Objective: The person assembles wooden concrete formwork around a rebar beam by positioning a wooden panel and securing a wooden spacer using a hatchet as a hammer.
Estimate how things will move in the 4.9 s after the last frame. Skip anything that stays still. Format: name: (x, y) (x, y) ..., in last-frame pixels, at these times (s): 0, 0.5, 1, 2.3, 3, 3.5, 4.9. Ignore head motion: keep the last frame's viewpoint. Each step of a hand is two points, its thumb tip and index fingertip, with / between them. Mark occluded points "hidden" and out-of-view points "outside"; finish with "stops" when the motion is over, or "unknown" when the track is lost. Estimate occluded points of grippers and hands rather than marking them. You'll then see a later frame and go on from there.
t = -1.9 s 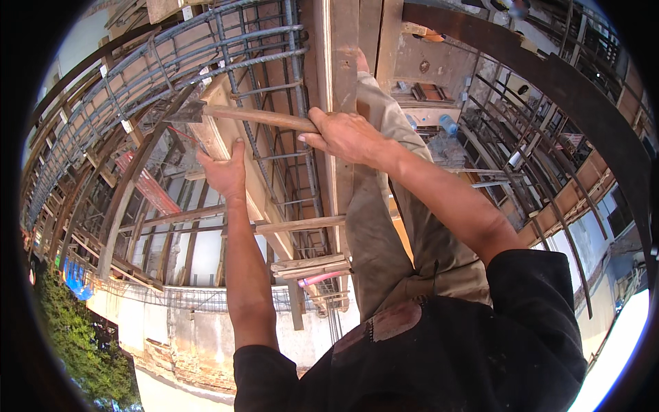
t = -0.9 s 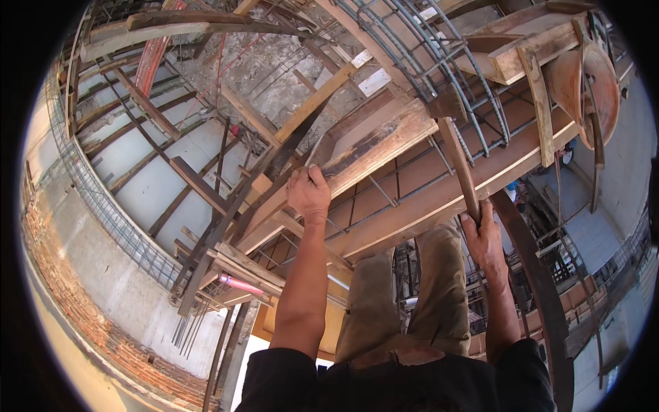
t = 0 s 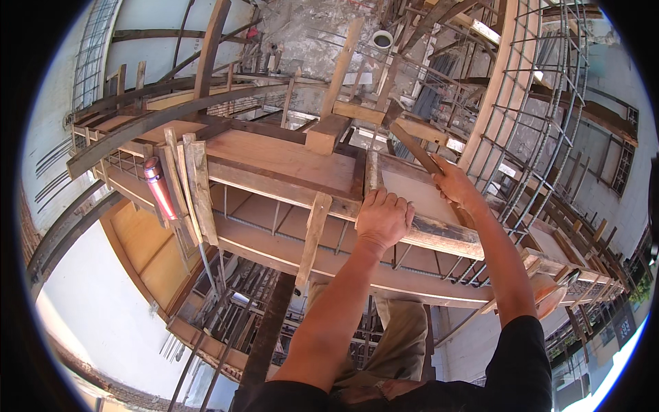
wooden-handled hatchet: (415, 147) (399, 152) (392, 160) (453, 175) (447, 286) (396, 296) (389, 302)
framed wooden formwork panel: (424, 206) (415, 204) (422, 211) (421, 210) (429, 209) (413, 181) (422, 183)
left hand: (409, 203)/(397, 206) (412, 207)/(401, 210) (412, 206)/(401, 209) (402, 203)/(391, 207) (393, 186)/(376, 189) (384, 163)/(364, 152) (394, 178)/(377, 161)
right hand: (436, 172)/(435, 154) (412, 171)/(410, 158) (410, 172)/(406, 160) (465, 185)/(462, 186) (409, 316)/(424, 302) (346, 313)/(352, 310) (342, 317)/(346, 310)

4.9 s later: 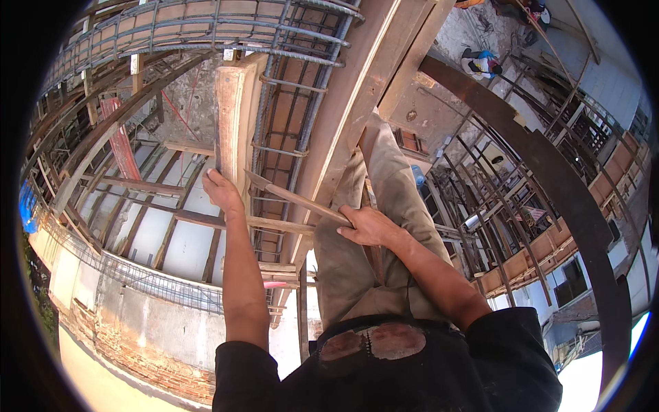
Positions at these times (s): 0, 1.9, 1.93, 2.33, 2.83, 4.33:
framed wooden formwork panel: (235, 118) (247, 127) stops
left hand: (215, 167)/(217, 167) outside outside (464, 153)/(438, 123) (467, 161)/(443, 128) outside
right hand: (343, 230)/(350, 217) outside outside outside outside unknown

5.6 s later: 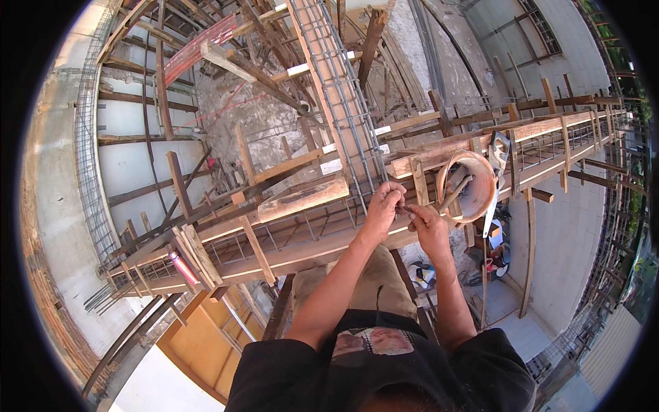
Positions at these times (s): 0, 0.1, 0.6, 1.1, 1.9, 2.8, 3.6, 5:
wooden-handled hammer: (455, 194) (455, 194) (454, 192) (467, 193) (385, 191) (296, 210) (291, 203) (312, 191)
left hand: (394, 190)/(400, 188) (393, 205)/(394, 202) (363, 248)/(362, 243) (311, 274)/(311, 277) (275, 252)/(278, 255) (260, 223)/(261, 226) (258, 219)/(259, 222) (258, 227)/(260, 225)
right hand: (412, 215)/(411, 203) (406, 222)/(407, 208) (436, 203)/(453, 194) (456, 196)/(458, 194) (396, 227)/(400, 207) (287, 231)/(283, 217) (277, 222)/(277, 211) (298, 199)/(304, 185)

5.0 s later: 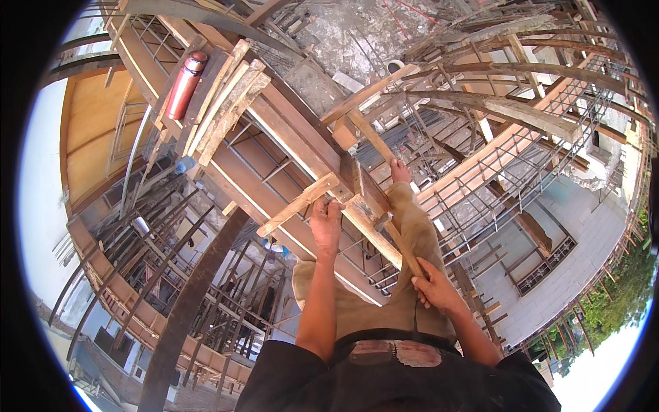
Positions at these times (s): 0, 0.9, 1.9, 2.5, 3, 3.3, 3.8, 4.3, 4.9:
wooden-handled hammer: (404, 251) (373, 158) (355, 135) (381, 129) (366, 146) (356, 149) (345, 162) (338, 147) (328, 119)
small metal nails: hidden (375, 205) (374, 182) (355, 163) hidden hidden hidden hidden hidden
left hand: (332, 201)/(333, 197) (380, 203)/(380, 195) (370, 183)/(379, 179) (353, 172)/(355, 166) (348, 175)/(350, 171) (345, 176)/(346, 171) (344, 177)/(345, 175) (347, 174)/(349, 168) (349, 181)/(349, 175)
right hand: (415, 281)/(418, 260) (385, 199)/(390, 181) (374, 171)/(374, 158) (393, 169)/(396, 151) (395, 180)/(392, 163) (386, 172)/(382, 153) (371, 169)/(368, 155) (363, 160)/(358, 144) (360, 145)/(354, 126)

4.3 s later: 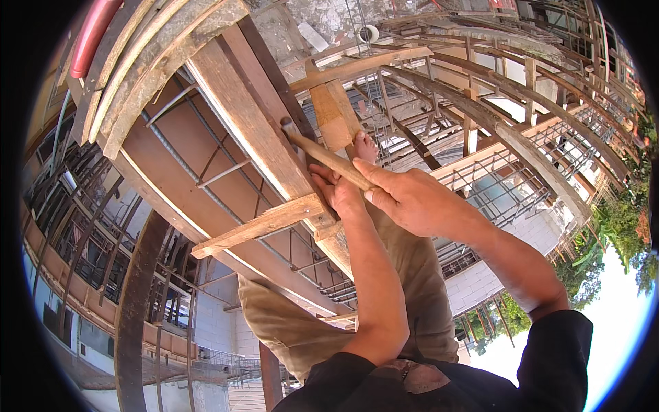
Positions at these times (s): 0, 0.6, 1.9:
wooden-handled hammer: (329, 159) (327, 110) (387, 194)
left hand: (310, 169)/(314, 161) (310, 174)/(310, 167) (370, 221)/(323, 206)
right hand: (371, 194)/(361, 159) (375, 173)/(366, 133) (404, 241)/(408, 210)

